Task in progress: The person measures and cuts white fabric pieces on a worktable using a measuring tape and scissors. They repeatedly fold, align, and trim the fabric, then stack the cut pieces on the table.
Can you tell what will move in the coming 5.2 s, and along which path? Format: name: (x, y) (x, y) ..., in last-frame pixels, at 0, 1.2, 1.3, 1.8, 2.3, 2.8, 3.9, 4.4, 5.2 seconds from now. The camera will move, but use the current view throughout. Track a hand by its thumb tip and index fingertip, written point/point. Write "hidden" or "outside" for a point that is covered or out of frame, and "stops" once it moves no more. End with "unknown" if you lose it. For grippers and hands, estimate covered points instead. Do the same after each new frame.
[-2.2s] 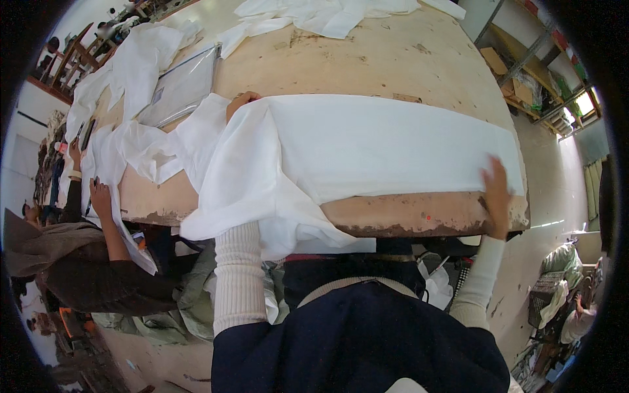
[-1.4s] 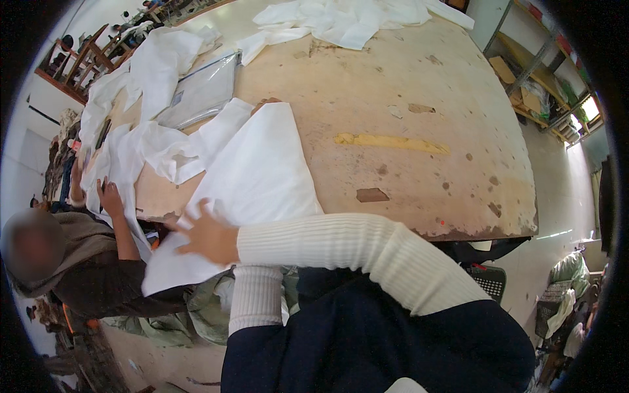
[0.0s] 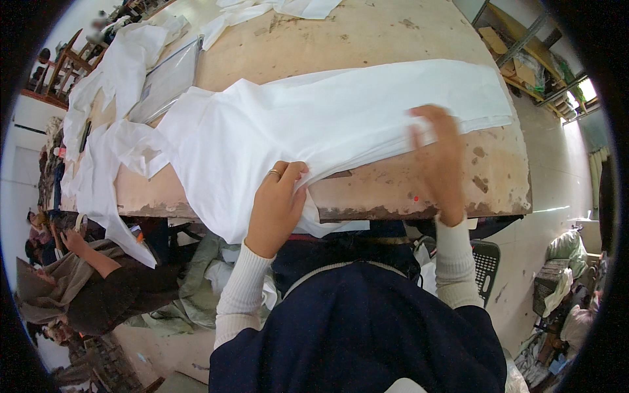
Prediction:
white long-sleeved shirt: (295, 128) (287, 136) (287, 135) (299, 133) outside (330, 68) (344, 76) (357, 79) (368, 86)
left hand: (303, 185)/(306, 169) (300, 189)/(299, 179) (300, 189)/(299, 179) (300, 170)/(297, 177) outside (269, 103)/(273, 103) (263, 108)/(266, 108) (261, 108)/(263, 110) (233, 73)/(234, 79)
right hand: (414, 137)/(414, 120) (322, 183)/(313, 173) (321, 182)/(312, 171) (328, 193)/(328, 173) outside (479, 91)/(475, 88) (456, 90)/(457, 85) (496, 145)/(493, 139) (492, 186)/(494, 178)

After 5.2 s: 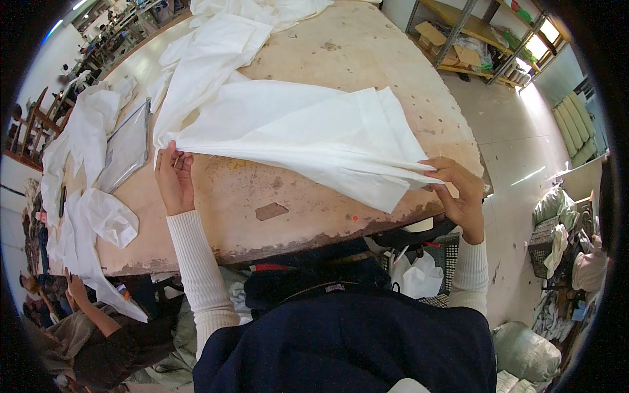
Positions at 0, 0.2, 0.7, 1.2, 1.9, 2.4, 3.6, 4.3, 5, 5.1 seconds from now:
white long-sleeved shirt: (280, 128) (280, 126) (304, 117) (305, 112) (332, 138) (301, 152) (269, 73) (294, 163) (291, 149) (287, 149)
left hand: (170, 141)/(173, 146) (169, 141)/(172, 147) (188, 131)/(196, 144) (126, 150)/(124, 143) (246, 114)/(247, 88) (179, 139)/(170, 119) (168, 267)/(164, 223) (210, 197)/(206, 187) (185, 119)/(183, 125) (185, 113)/(180, 121)
right hand: (429, 184)/(428, 176) (429, 180)/(435, 176) (501, 154)/(505, 143) (438, 166)/(436, 151) (460, 89)/(460, 78) (456, 127)/(453, 121) (458, 116)/(456, 103) (414, 149)/(411, 139) (392, 54)/(398, 54) (393, 53)/(398, 50)

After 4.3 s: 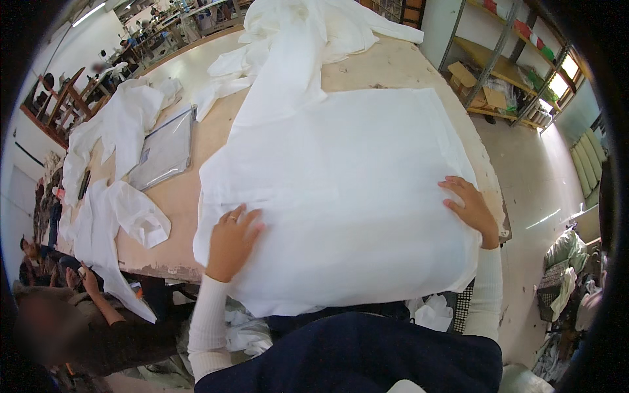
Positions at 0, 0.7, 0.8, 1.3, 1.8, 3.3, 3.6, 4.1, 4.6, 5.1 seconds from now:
white long-sleeved shirt: (339, 196) (330, 181) (327, 181) (322, 184) (313, 185) (333, 191) (332, 175) (345, 185) (315, 202) (316, 194)
left hand: (252, 216)/(247, 206) (230, 134)/(226, 139) (232, 129)/(225, 135) (221, 153)/(217, 153) (232, 171)/(228, 155) (242, 167)/(240, 150) (260, 134)/(257, 119) (238, 234)/(238, 220) (219, 284)/(219, 277) (249, 301)/(254, 310)
right hand: (446, 194)/(444, 184) (430, 98)/(435, 98) (431, 97)/(435, 94) (430, 99)/(434, 97) (279, 109)/(272, 103) (433, 159)/(439, 140) (397, 128)/(401, 105) (484, 231)/(489, 217) (432, 191)/(430, 179) (203, 226)/(196, 224)

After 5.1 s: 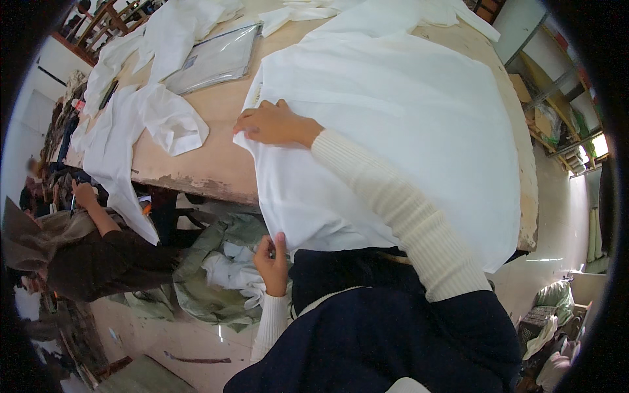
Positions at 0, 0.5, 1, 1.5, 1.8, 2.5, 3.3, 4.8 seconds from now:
white long-sleeved shirt: (383, 138) (387, 139) (389, 144) (390, 151) (385, 137) (379, 137) stops
multicolored measuring tape: (393, 257) (393, 257) (393, 257) (393, 257) (393, 257) (407, 265) (455, 251) (382, 146)
left hand: (279, 234)/(281, 246) (230, 198)/(227, 193) (234, 152)/(232, 135) (281, 112)/(284, 95) (298, 80)/(296, 65) (412, 225)/(415, 201) (470, 243)/(495, 231) (274, 134)/(264, 120)
right hand: (249, 139)/(240, 136) (243, 125)/(236, 111) (510, 206)/(519, 192) (487, 169)/(498, 155) (484, 121)/(491, 110) (421, 283)/(419, 272) (491, 274)/(481, 244) (339, 28)/(335, 31)

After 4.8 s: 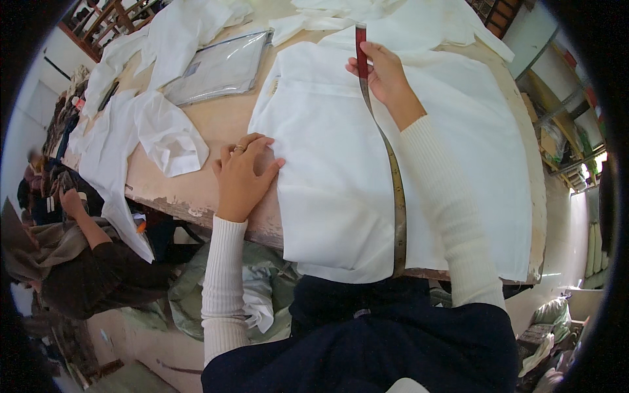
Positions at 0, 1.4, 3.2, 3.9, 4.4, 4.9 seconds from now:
white long-sleeved shirt: (378, 157) (378, 157) (378, 157) (378, 157) (378, 157) (389, 150)
multicolored measuring tape: (395, 177) (475, 203) (474, 204) (515, 216) (515, 193) (438, 162)
left hand: (279, 162)/(268, 146) (254, 148)/(241, 147) (221, 146)/(214, 144) (269, 104)/(266, 105) (236, 138)/(230, 138) (275, 200)/(272, 187)
right hand: (357, 44)/(352, 46) (548, 223)/(548, 199) (545, 233)/(547, 228) (580, 189)/(589, 165) (324, 69)/(320, 80) (248, 132)/(249, 128)

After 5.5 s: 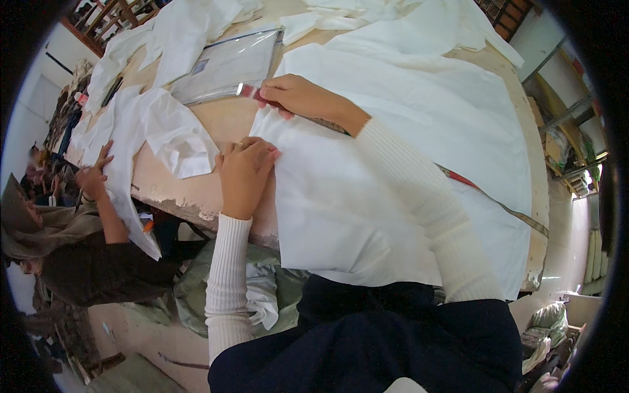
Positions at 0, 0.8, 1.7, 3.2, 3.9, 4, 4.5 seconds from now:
white long-sleeved shirt: (393, 152) (402, 163) stops
multicolored measuring tape: (454, 177) (450, 178) (468, 194) (461, 195) (500, 245) (531, 238) (455, 354)
left hand: (275, 155)/(270, 150) (271, 150)/(262, 155) (246, 143)/(232, 147) (239, 140)/(227, 149) (482, 351)/(501, 318) (460, 359)/(465, 343) (132, 318)/(124, 288)
right hand: (263, 104)/(267, 114) (300, 143)/(310, 148) (532, 223)/(530, 228) (531, 219)/(534, 224) (592, 236)/(583, 194) unknown

